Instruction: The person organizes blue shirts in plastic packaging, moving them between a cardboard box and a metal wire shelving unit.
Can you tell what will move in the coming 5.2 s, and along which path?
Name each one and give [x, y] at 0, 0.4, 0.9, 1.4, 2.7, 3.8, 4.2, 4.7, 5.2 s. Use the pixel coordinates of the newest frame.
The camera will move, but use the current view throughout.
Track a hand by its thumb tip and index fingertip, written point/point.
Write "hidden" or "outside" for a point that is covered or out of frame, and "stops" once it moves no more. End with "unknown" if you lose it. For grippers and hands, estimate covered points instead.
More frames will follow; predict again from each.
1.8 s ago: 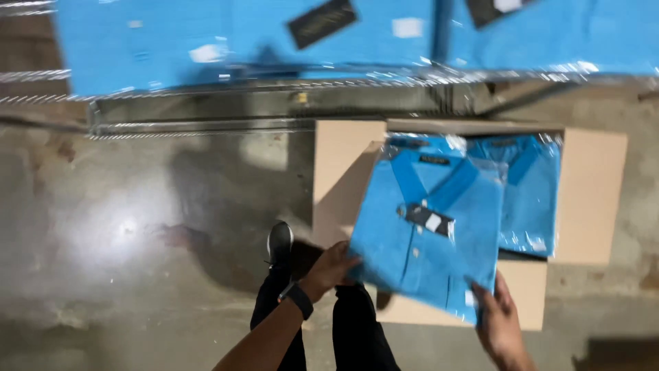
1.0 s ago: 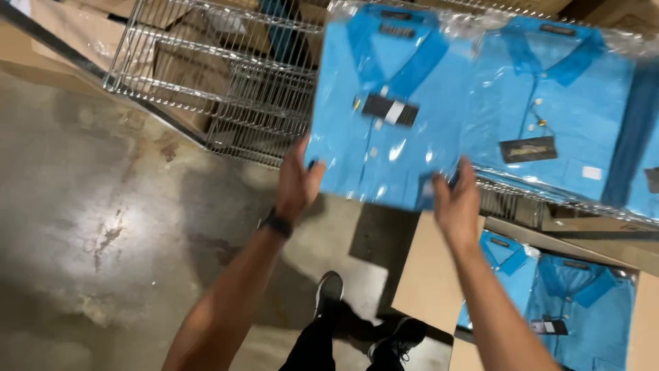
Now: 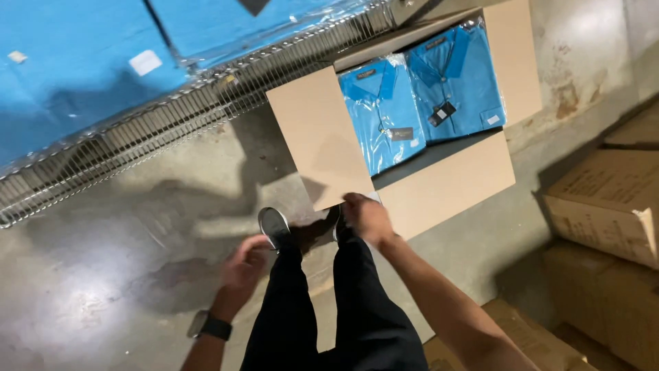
bagged blue polo shirt: [381, 115] [381, 115] [370, 124] [390, 109] [15, 90] outside stops
bagged blue polo shirt: hidden hidden hidden hidden [380, 105] [380, 105] [380, 105] [377, 108] [406, 96]
left hand: [260, 255]/[269, 240] [332, 182]/[328, 176] [386, 179]/[379, 179] [383, 179]/[378, 177] [9, 259]/outside [195, 226]/[183, 214] [368, 194]/[362, 192] [370, 190]/[361, 192] [367, 158]/[360, 158]
right hand: [345, 204]/[342, 198] [416, 155]/[414, 154] [417, 142]/[420, 134] [422, 124]/[423, 117] [139, 114]/[152, 80] [345, 158]/[346, 160] [418, 146]/[420, 152] [405, 127]/[418, 122] [439, 108]/[436, 98]

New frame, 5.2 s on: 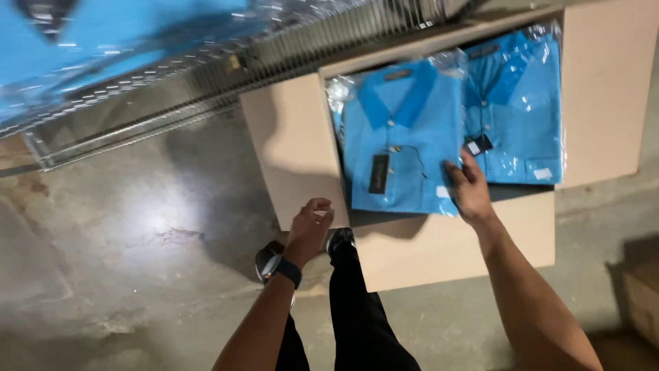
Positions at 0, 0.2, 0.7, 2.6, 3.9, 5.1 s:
bagged blue polo shirt: [404, 139] [408, 184] [185, 263] outside stops
bagged blue polo shirt: hidden hidden [371, 176] [371, 176] [380, 137] [124, 266]
left hand: [330, 209]/[328, 203] [305, 234]/[296, 217] [130, 338]/[141, 321] [93, 263]/[94, 252] [317, 247]/[316, 243] outside
right hand: [450, 162]/[451, 146] [460, 211]/[469, 188] unknown

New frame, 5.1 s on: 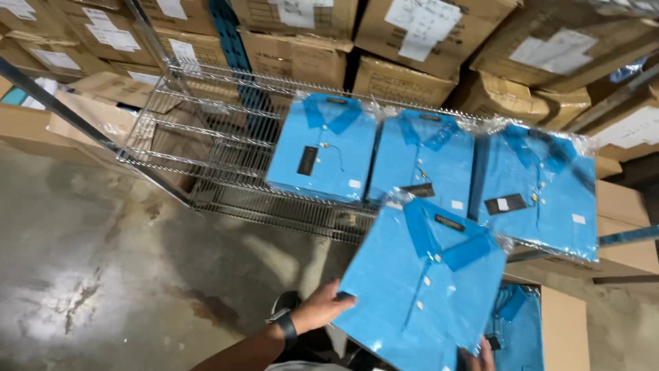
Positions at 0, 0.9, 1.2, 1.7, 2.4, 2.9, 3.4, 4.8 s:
bagged blue polo shirt: [422, 286] [331, 146] [326, 150] stops
bagged blue polo shirt: hidden [444, 301] [444, 301] [444, 301] [447, 303] [464, 304] [493, 317] [429, 158]
left hand: [354, 298]/[338, 279] [285, 170]/[279, 157] [265, 200]/[265, 191] [375, 311]/[373, 309] [339, 355]/[335, 355] [371, 347]/[365, 349] [388, 328]/[385, 331] [380, 174]/[377, 155]
right hand: [448, 341]/[466, 324] [357, 184]/[367, 165] [393, 246]/[397, 235] [446, 355]/[445, 355] [459, 319]/[470, 321] [466, 326]/[471, 320] [502, 335]/[506, 325] [454, 186]/[463, 172]

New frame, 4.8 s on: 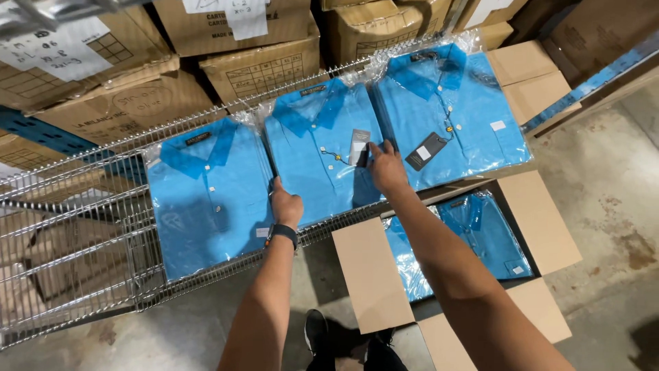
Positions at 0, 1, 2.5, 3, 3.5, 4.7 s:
bagged blue polo shirt: [484, 237] [484, 237] [467, 295] [352, 183] [331, 142] hidden
bagged blue polo shirt: [410, 263] [410, 263] [410, 263] [410, 263] [410, 263] [421, 247]
left hand: [291, 198]/[276, 178] [402, 299]/[402, 296] [417, 349]/[415, 339] [304, 242]/[287, 224] [293, 192]/[281, 173] [431, 335]/[420, 336]
right hand: [369, 164]/[369, 145] [498, 274]/[498, 270] unknown

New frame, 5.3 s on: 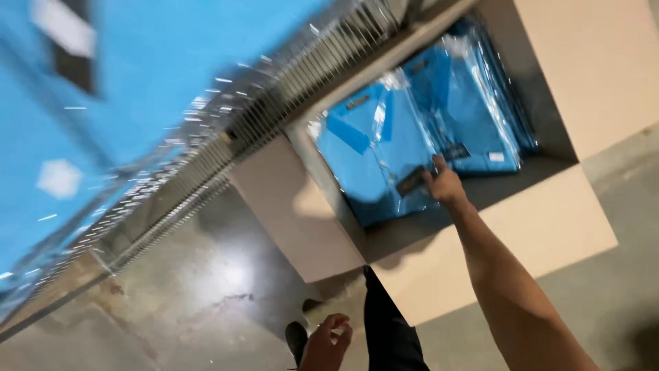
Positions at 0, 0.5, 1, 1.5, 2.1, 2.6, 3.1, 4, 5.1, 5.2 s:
bagged blue polo shirt: [379, 155] [412, 186] outside outside outside stops
bagged blue polo shirt: hidden hidden hidden [359, 160] [359, 160] [359, 160] [359, 160] [366, 152] outside outside
left hand: [349, 321]/[350, 320] [297, 358]/[301, 337] outside outside outside [66, 363]/[77, 360] [237, 321]/[243, 317] [355, 212]/[350, 204] outside outside
right hand: [424, 171]/[434, 155] [469, 231]/[474, 200] outside outside outside [187, 346]/[199, 324] [384, 224]/[390, 217] [416, 164]/[417, 145] outside outside

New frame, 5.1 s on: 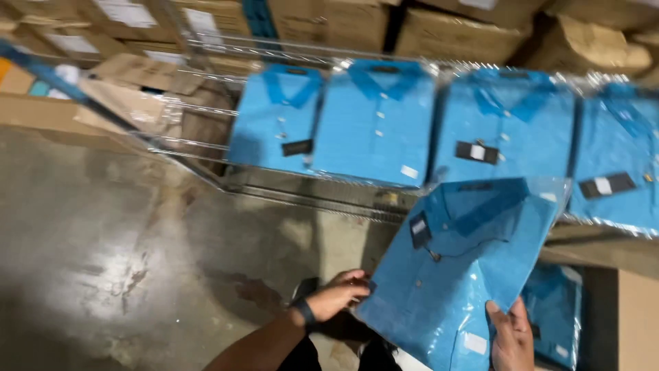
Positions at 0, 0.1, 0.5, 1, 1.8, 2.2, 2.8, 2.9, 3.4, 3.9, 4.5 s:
bagged blue polo shirt: [376, 126] [376, 126] [376, 126] [376, 126] [344, 97] [392, 117] [390, 118] [390, 118] [390, 118] [390, 118] hidden
bagged blue polo shirt: [458, 268] [412, 247] [295, 197] [220, 125] [182, 77] [194, 57] [239, 90] [255, 95] [278, 108] [279, 107] hidden
left hand: [371, 293]/[374, 281] [323, 268]/[327, 249] [204, 211]/[221, 196] [152, 135]/[158, 125] [158, 65]/[155, 48] [180, 33]/[177, 14] [192, 82]/[192, 63] [207, 96]/[204, 80] [240, 135]/[234, 126] [264, 216]/[264, 212] [460, 298]/[457, 298]
right hand: [493, 300]/[495, 279] [443, 263]/[451, 236] [351, 206]/[369, 180] [260, 141]/[277, 123] [316, 134]/[301, 109] [371, 178]/[363, 147] [288, 114]/[298, 97] [296, 118]/[300, 99] [283, 151]/[295, 143] [355, 255]/[359, 251] [513, 324]/[507, 326]

